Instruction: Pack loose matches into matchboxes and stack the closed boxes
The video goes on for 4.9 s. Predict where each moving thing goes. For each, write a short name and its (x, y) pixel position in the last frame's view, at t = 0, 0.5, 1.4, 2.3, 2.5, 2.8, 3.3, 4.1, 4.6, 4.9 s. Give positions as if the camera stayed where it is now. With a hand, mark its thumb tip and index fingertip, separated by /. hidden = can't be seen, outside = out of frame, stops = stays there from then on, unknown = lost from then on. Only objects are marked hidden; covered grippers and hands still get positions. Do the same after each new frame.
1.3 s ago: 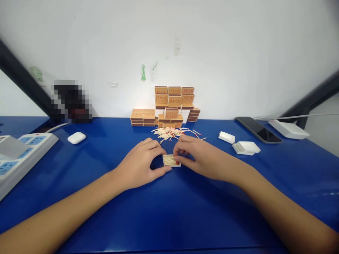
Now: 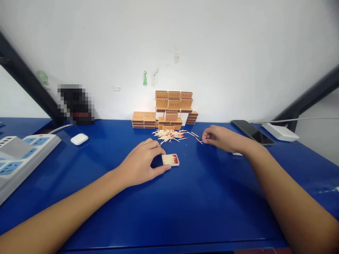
small bunch of red-tipped matches: (194, 135) (194, 135) (194, 134) (198, 136) (201, 139) (201, 137) (198, 141) (191, 142) stops
right hand: (207, 140)/(205, 143) (199, 138)/(205, 142) (200, 135)/(199, 137) (200, 134)/(198, 137) (203, 133)/(200, 138) (201, 133)/(206, 136) (197, 140)/(202, 143) (195, 143)/(195, 147) (192, 142)/(188, 142) (192, 143)/(194, 144)

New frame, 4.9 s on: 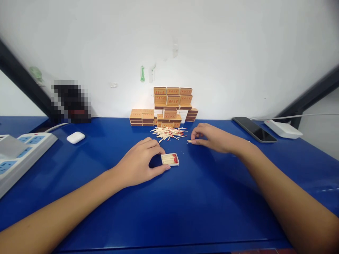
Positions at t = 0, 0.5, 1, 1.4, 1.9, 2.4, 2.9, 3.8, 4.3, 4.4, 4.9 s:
small bunch of red-tipped matches: (190, 142) (192, 144) (193, 145) (174, 150) (171, 158) (169, 159) hidden hidden hidden hidden hidden
right hand: (191, 142)/(193, 142) (194, 145)/(196, 146) (197, 148)/(200, 149) (177, 151)/(180, 154) (174, 162)/(175, 161) (176, 160)/(177, 162) (177, 160)/(179, 164) (180, 160)/(178, 163) (175, 160)/(176, 164) (176, 159)/(177, 163) (179, 160)/(179, 163)

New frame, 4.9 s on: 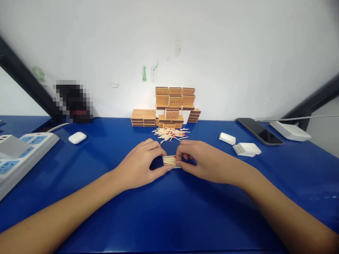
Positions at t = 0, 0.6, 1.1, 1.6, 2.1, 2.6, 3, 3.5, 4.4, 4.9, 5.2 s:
red-tipped match: hidden hidden hidden hidden hidden hidden (180, 138) (175, 148) (176, 160) (172, 161) hidden
left hand: (172, 168)/(168, 159) (171, 169)/(168, 160) (171, 168)/(169, 160) (171, 168)/(168, 161) (170, 168)/(168, 160) (170, 168)/(169, 159) (170, 168)/(169, 160) (176, 177)/(162, 164) (173, 171)/(168, 157) (172, 168)/(168, 158) (170, 170)/(169, 161)
right hand: (181, 162)/(181, 165) (181, 161)/(182, 165) (174, 162)/(178, 166) (175, 162)/(179, 165) (175, 162)/(179, 167) (184, 141)/(185, 141) (180, 137)/(184, 141) (177, 150)/(183, 155) (178, 159)/(181, 162) (176, 162)/(181, 166) (180, 154)/(181, 161)

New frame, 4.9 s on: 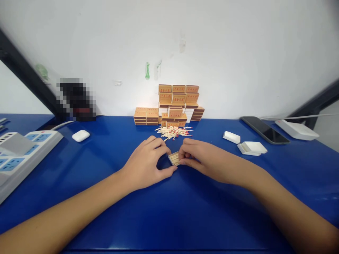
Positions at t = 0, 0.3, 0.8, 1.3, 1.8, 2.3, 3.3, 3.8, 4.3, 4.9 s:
red-tipped match: hidden hidden hidden (187, 136) (178, 155) hidden hidden hidden hidden hidden
right hand: (180, 160)/(185, 164) (184, 153)/(185, 159) (181, 154)/(182, 157) (192, 136)/(191, 137) (184, 151)/(185, 155) (185, 149)/(185, 153) (182, 155)/(182, 158) (182, 154)/(181, 157) (189, 144)/(188, 147) (183, 133)/(183, 131)

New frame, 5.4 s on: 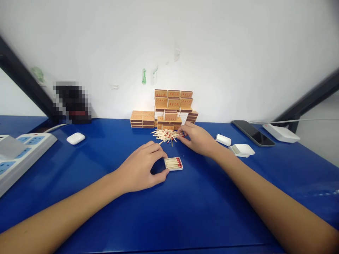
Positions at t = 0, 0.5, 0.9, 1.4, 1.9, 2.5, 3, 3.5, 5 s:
white matchbox tray with matches: (174, 164) (173, 162) (171, 161) (171, 161) (171, 161) (171, 158) (169, 156) (171, 155) (176, 143)
orange matchbox sleeve: (193, 113) (193, 113) (193, 113) (193, 113) (193, 113) (193, 113) (200, 108) (159, 143) (161, 144)
red-tipped match: (178, 135) (182, 131) (170, 155) (169, 159) hidden hidden hidden hidden hidden
left hand: (168, 169)/(170, 161) (168, 168)/(169, 161) (168, 166)/(167, 159) (167, 167)/(167, 160) (167, 167)/(168, 159) (167, 165)/(168, 156) (168, 161)/(167, 148) (162, 151)/(160, 136) (162, 150)/(159, 137)
right hand: (180, 136)/(179, 134) (187, 133)/(186, 135) (176, 154)/(174, 157) (172, 158)/(171, 160) (179, 158)/(179, 161) (199, 113)/(200, 113) (201, 108)/(207, 115) (172, 156)/(172, 145) (180, 147)/(176, 139)

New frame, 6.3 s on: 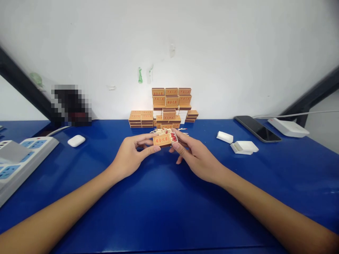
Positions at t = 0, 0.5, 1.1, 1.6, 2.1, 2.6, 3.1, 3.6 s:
orange matchbox sleeve: (162, 140) (164, 143) (135, 112) (147, 109) stops
empty white matchbox tray: (225, 137) (225, 137) (225, 137) (225, 137) (223, 136) (181, 152) (170, 162) (167, 160)
left hand: (161, 147)/(160, 134) (162, 150)/(162, 135) (133, 117)/(131, 110) (146, 110)/(143, 104) (142, 134)/(143, 137) (162, 158)/(160, 147) (166, 173)/(163, 160) (164, 169)/(164, 160)
right hand: (171, 144)/(166, 127) (164, 157)/(168, 127) (179, 144)/(174, 140) (183, 139)/(179, 140) (216, 127)/(218, 127) (182, 159)/(179, 149) (176, 167)/(172, 157) (176, 157)/(178, 152)

